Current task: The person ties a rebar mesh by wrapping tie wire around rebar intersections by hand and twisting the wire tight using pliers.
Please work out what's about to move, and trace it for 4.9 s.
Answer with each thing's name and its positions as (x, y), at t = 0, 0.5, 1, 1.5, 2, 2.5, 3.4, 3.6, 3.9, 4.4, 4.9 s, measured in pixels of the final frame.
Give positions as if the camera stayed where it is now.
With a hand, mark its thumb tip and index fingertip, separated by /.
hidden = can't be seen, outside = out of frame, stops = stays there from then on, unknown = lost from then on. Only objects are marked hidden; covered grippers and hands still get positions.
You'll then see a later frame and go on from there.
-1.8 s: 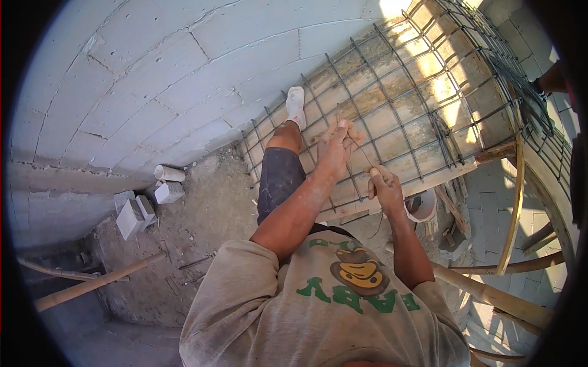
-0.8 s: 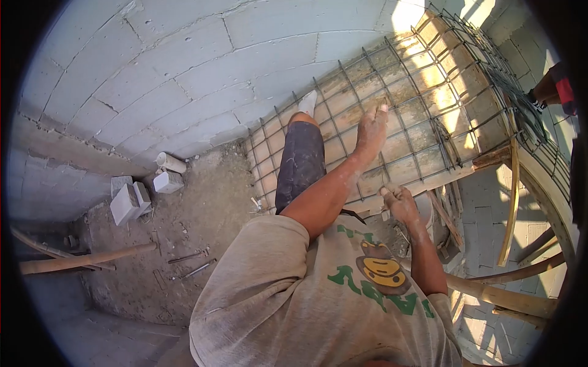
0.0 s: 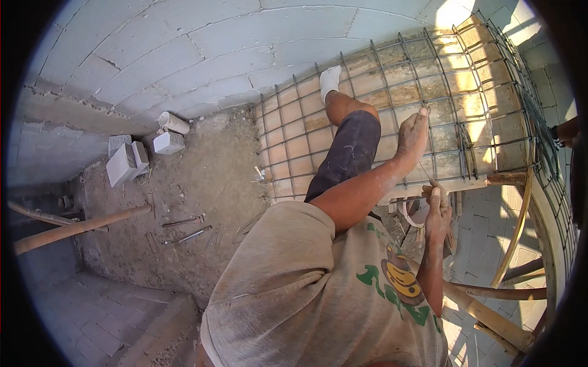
thin tie wire: (424, 169) (422, 162) (428, 149) (409, 149) (416, 111) (412, 82) (378, 72) (380, 73) (382, 70) (378, 73) (374, 73)
left hand: (422, 109)/(425, 130) (423, 106)/(428, 119) (414, 91)/(417, 103) (411, 98)/(409, 108) (421, 88)/(420, 96) (404, 70)/(405, 79) (374, 66)/(373, 69) (374, 64)/(374, 68) (375, 66)/(373, 69) (380, 63)/(379, 67) (381, 69)/(376, 73)
right hand: (433, 189)/(432, 182) (430, 180)/(425, 181) (445, 177)/(440, 174) (412, 175)/(407, 183) (415, 119)/(411, 119) (420, 88)/(419, 86) (388, 75)/(384, 77) (390, 79)/(388, 83) (392, 73)/(391, 77) (375, 78)/(376, 80) (371, 72)/(375, 71)

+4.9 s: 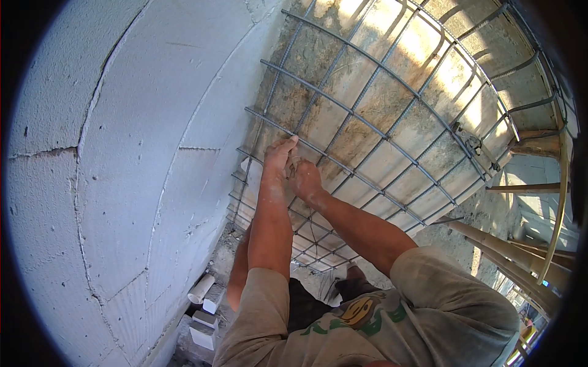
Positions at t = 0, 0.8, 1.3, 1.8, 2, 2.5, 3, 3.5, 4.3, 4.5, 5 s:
metal pliers: (475, 150) (473, 147) (474, 153) (329, 194) (301, 185) (296, 182) (297, 181) (289, 178) (287, 185) stops
thin tie wire: (293, 156) (298, 142) (291, 141) (292, 142) (292, 141) (292, 142) (294, 142) (299, 139) (294, 140) (295, 141) (299, 141)
left hand: (294, 138)/(294, 143) (302, 138)/(296, 148) (291, 140)/(284, 144) (290, 143)/(291, 141) (289, 143)/(292, 140) (288, 143)/(292, 140) (291, 142)/(292, 139) (299, 146)/(308, 157) (299, 150)/(292, 156) (303, 153)/(286, 156) (304, 158)/(304, 164)
right hand: (290, 169)/(292, 156) (483, 173)/(494, 150) (482, 181)/(490, 159) (327, 212)/(326, 204) (300, 204)/(298, 196) (289, 204)/(288, 187) (288, 199)/(287, 190) (299, 186)/(282, 195) (286, 208)/(289, 211) (281, 208)/(276, 212) (286, 206)/(276, 213)

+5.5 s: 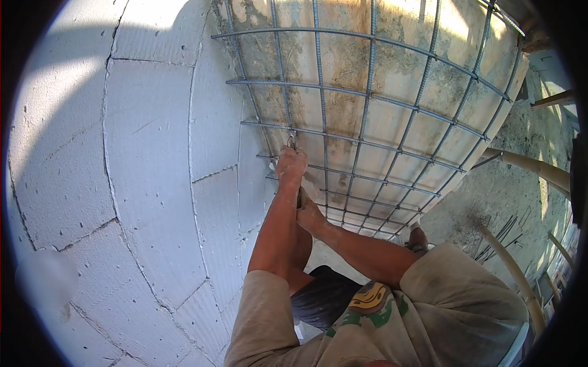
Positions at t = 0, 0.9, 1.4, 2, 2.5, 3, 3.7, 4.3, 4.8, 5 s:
metal pliers: (298, 174) (295, 170) (306, 167) (299, 168) (304, 174) (298, 172) (309, 168) (309, 171) (315, 169) (319, 168)
thin tie wire: (293, 132) (291, 132) (292, 133) (291, 133) (293, 134) (292, 132) (291, 133) (292, 133) (297, 147) (296, 149)
left hand: (299, 147)/(288, 153) (297, 149)/(308, 153) (306, 150)/(308, 153) (298, 147)/(305, 153) (303, 146)/(302, 155) (298, 149)/(305, 152) (310, 142)/(308, 153) (309, 147)/(304, 157) (297, 152)/(302, 156) (298, 151)/(299, 155)
right hand: (289, 205)/(292, 192) (290, 200)/(281, 201) (304, 197)/(324, 178) (297, 191)/(296, 195) (300, 198)/(304, 195) (293, 192)/(294, 200) (305, 192)/(311, 196) (309, 200)/(312, 194) (320, 188)/(322, 190) (325, 179)/(325, 178)

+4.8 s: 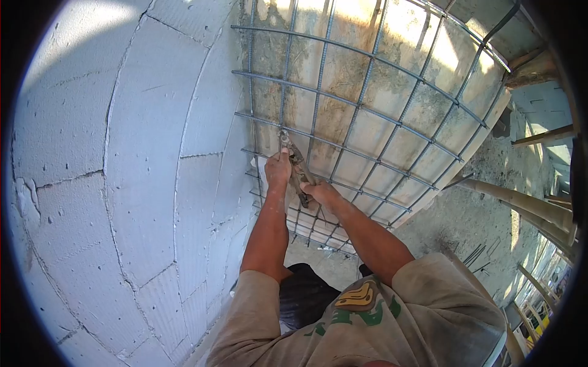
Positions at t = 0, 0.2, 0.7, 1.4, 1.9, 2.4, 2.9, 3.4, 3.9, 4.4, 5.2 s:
metal pliers: (298, 167) (302, 166) (306, 168) (296, 165) (293, 165) (289, 164) (299, 162) (341, 174) (448, 87) (456, 85) (456, 85)
thin tie wire: (284, 145) (284, 146) (279, 146) (272, 151) (271, 152) (270, 151) (273, 148) (290, 157) (333, 172) (438, 221) (480, 256)
left hand: (284, 149)/(286, 155) (285, 148)/(284, 153) (278, 148)/(285, 152) (270, 146)/(278, 153) (270, 146)/(277, 153) (271, 145)/(280, 152) (278, 140)/(285, 149) (292, 148)/(298, 157) (316, 146)/(328, 146) (427, 194)/(438, 178) (524, 225)/(515, 225)
right hand: (300, 185)/(301, 188) (306, 177)/(306, 177) (311, 178)/(307, 174) (296, 179)/(298, 173) (290, 183)/(292, 175) (282, 177)/(286, 184) (294, 168)/(297, 178) (342, 189)/(348, 182) (465, 102)/(472, 78) (432, 236)/(426, 218) (463, 270)/(464, 261)

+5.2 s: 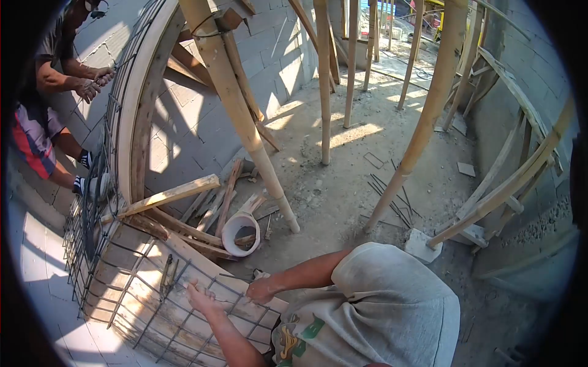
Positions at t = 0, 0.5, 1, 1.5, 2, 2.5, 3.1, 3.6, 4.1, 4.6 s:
thin tie wire: (228, 301) (222, 302) (219, 291) (213, 304) (201, 311) (194, 320) (216, 345) (211, 339) (225, 342) (200, 335)
left hand: (184, 284)/(195, 282) (173, 292)/(177, 281) (163, 279)/(174, 275) (164, 314)/(172, 309) (166, 334)/(177, 330) (168, 349)/(180, 342) (179, 364)/(190, 363) outside/(190, 361) (179, 361)/(180, 353) outside/(184, 364)
right hand: (256, 304)/(254, 300) (249, 301)/(247, 295) (244, 291)/(249, 291) (233, 292)/(238, 293) (212, 286)/(214, 285) (204, 293)/(208, 296) (234, 326)/(238, 326) (229, 311)/(225, 311) (255, 322)/(256, 322) (207, 304)/(209, 306)

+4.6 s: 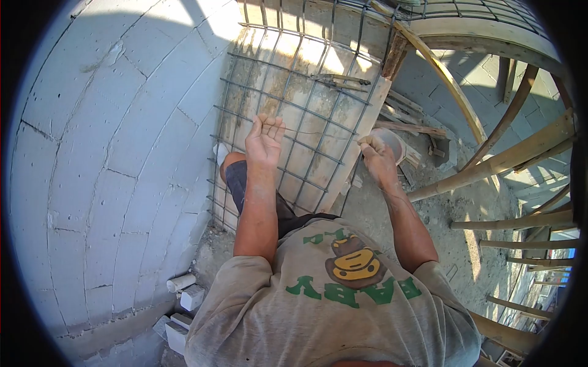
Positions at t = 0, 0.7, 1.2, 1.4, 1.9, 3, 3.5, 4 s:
thin tie wire: (318, 134) (293, 175) (282, 175) (284, 165) (263, 169) (275, 156) (276, 171) (279, 167)
left hand: (252, 117)/(263, 115) (241, 129)/(253, 134) (230, 132)/(237, 134) (228, 134)/(233, 135) (201, 130)/(208, 129) (188, 132)/(194, 131) (200, 120)/(209, 123) (229, 117)/(242, 118)
right hand: (364, 142)/(360, 143) (331, 198)/(329, 201) (319, 205)/(317, 204) (327, 186)/(322, 197) (306, 199)/(304, 206) (345, 153)/(335, 151) (318, 188)/(317, 177) (315, 178)/(311, 177)

